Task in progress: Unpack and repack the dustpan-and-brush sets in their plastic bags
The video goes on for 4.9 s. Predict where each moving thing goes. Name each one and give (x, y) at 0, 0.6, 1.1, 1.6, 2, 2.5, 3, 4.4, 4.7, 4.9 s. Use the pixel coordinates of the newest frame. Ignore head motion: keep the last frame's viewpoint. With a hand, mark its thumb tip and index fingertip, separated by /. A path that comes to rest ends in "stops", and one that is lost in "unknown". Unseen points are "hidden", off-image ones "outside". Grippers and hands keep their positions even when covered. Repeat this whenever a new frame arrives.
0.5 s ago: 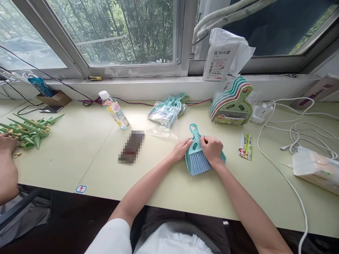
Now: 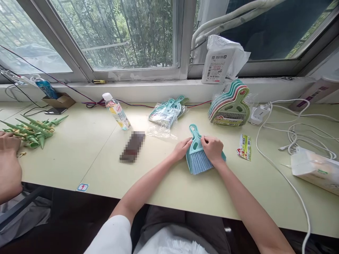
teal dustpan: (201, 154) (200, 154) (185, 140) (185, 140) (193, 144) (204, 149) (204, 150) (191, 137) stops
teal hand brush with blue bristles: (197, 151) (197, 151) (221, 146) (214, 149) (216, 143) (203, 150) (202, 151) (189, 136) stops
colorful paper label card: (245, 147) (245, 147) (245, 147) (245, 147) (245, 147) (245, 147) (245, 147) hidden (226, 139) (223, 137)
left hand: (193, 140)/(197, 139) (194, 141)/(199, 142) (175, 132)/(176, 135) (171, 132)/(170, 137) (180, 138)/(177, 144) (183, 143)/(188, 142) (183, 145)/(191, 144) (187, 138)/(184, 134) stops
right hand: (203, 137)/(203, 144) (204, 137)/(203, 145) (229, 131)/(226, 138) (212, 142)/(216, 142) (215, 138)/(216, 136) (197, 144)/(199, 143) (194, 145)/(196, 144) (238, 135)/(238, 132) (223, 138)/(224, 137) (215, 141)/(215, 137)

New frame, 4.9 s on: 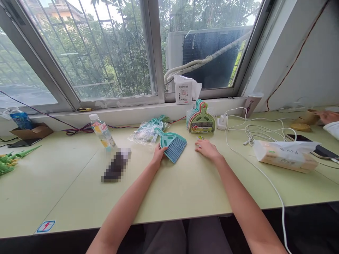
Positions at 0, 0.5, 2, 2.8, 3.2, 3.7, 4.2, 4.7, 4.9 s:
teal dustpan: (172, 145) (171, 146) (172, 142) (173, 140) (174, 142) (177, 140) (173, 145) (174, 144) (176, 142)
colorful paper label card: (200, 142) (195, 148) (177, 147) (175, 146) (176, 147) (179, 144) (176, 148) stops
clear plastic bag: (142, 143) (142, 143) (142, 143) (142, 143) (142, 143) (144, 143) (143, 146) (154, 133) (159, 132)
left hand: (169, 147)/(166, 144) (167, 147)/(166, 144) (173, 148)/(167, 142) (173, 148)/(167, 142) (172, 147)/(168, 142) (150, 147)/(149, 139) (147, 148)/(152, 146) (153, 147)/(159, 135) (157, 147)/(163, 137)
right hand: (196, 148)/(195, 144) (192, 149)/(188, 141) (175, 149)/(174, 140) (180, 143)/(179, 142) (179, 145)/(179, 144) (182, 144)/(182, 143) (179, 147)/(179, 145) (180, 146)/(180, 144) (180, 145)/(182, 144)

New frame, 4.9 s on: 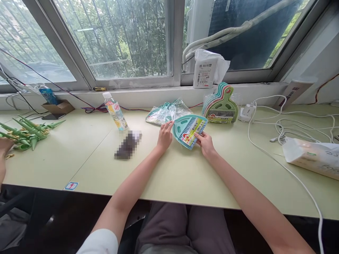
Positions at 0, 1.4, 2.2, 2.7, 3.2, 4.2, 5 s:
teal dustpan: (189, 129) (196, 126) (192, 124) (189, 124) stops
teal hand brush with blue bristles: (187, 128) (195, 125) (190, 123) (187, 123) stops
colorful paper label card: (193, 132) (201, 128) (197, 128) stops
clear plastic bag: (172, 115) (172, 122) (174, 128) (180, 123) (186, 118) stops
left hand: (168, 132)/(175, 122) (171, 130)/(170, 120) (178, 132)/(182, 131) (180, 140)/(186, 137) (187, 133)/(189, 130) (188, 132)/(177, 123) (185, 134)/(174, 123)
right hand: (193, 133)/(194, 131) (201, 131)/(202, 129) (198, 128)/(199, 126) (196, 129)/(196, 127) (195, 129)/(196, 128) (195, 131)/(196, 130) (193, 132)/(195, 130)

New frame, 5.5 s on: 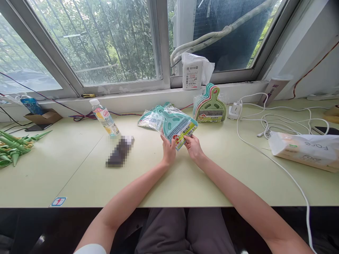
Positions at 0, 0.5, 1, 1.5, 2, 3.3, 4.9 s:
teal dustpan: (177, 126) (180, 125) (181, 126) (180, 125) (182, 125) (185, 124) (187, 128)
teal hand brush with blue bristles: (176, 125) (178, 124) (180, 125) (178, 124) (181, 124) (184, 123) (186, 127)
colorful paper label card: (184, 133) (186, 131) (188, 132) (191, 131) stops
clear plastic bag: (177, 121) (178, 121) (180, 123) (180, 122) (182, 122) (186, 122) (186, 127)
left hand: (174, 136)/(163, 126) (175, 133)/(169, 127) (182, 138)/(173, 131) (182, 138)/(172, 130) (181, 138)/(172, 128) (185, 141)/(173, 129) unknown
right hand: (183, 136)/(185, 133) (185, 134)/(186, 132) (187, 134)/(188, 132) (182, 136)/(186, 133) (182, 137)/(188, 133) (184, 134)/(189, 130) (188, 133)/(192, 132)

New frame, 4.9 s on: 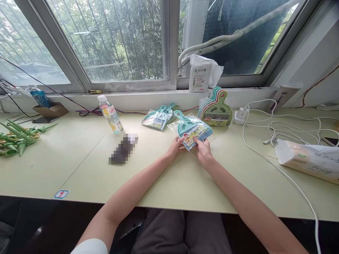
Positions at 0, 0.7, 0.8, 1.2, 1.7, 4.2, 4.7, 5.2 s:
teal dustpan: (192, 130) (188, 128) (188, 128) (177, 125) (182, 129) (219, 114) stops
teal hand brush with blue bristles: (191, 128) (187, 127) (187, 127) (176, 123) (181, 127) (218, 115) stops
colorful paper label card: (197, 135) (193, 136) (193, 136) (180, 131) (183, 135) (217, 123) stops
clear plastic bag: (191, 129) (188, 130) (188, 130) (179, 131) (182, 129) (217, 116) stops
right hand: (192, 135)/(197, 134) (190, 136)/(193, 133) (190, 136)/(193, 133) (198, 134)/(197, 130) (198, 131)/(196, 130) (230, 121)/(234, 116) (229, 127)/(236, 118) (231, 132)/(238, 123)

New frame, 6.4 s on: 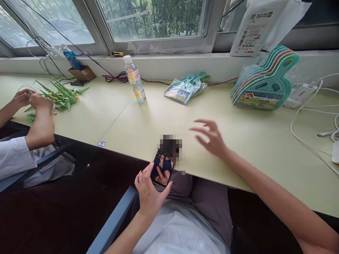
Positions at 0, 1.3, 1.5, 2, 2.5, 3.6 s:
right hand: (199, 136)/(192, 128) (191, 145)/(175, 144) (190, 147)/(173, 146) (193, 144)/(176, 141) (194, 144)/(177, 143) (186, 154)/(171, 155)

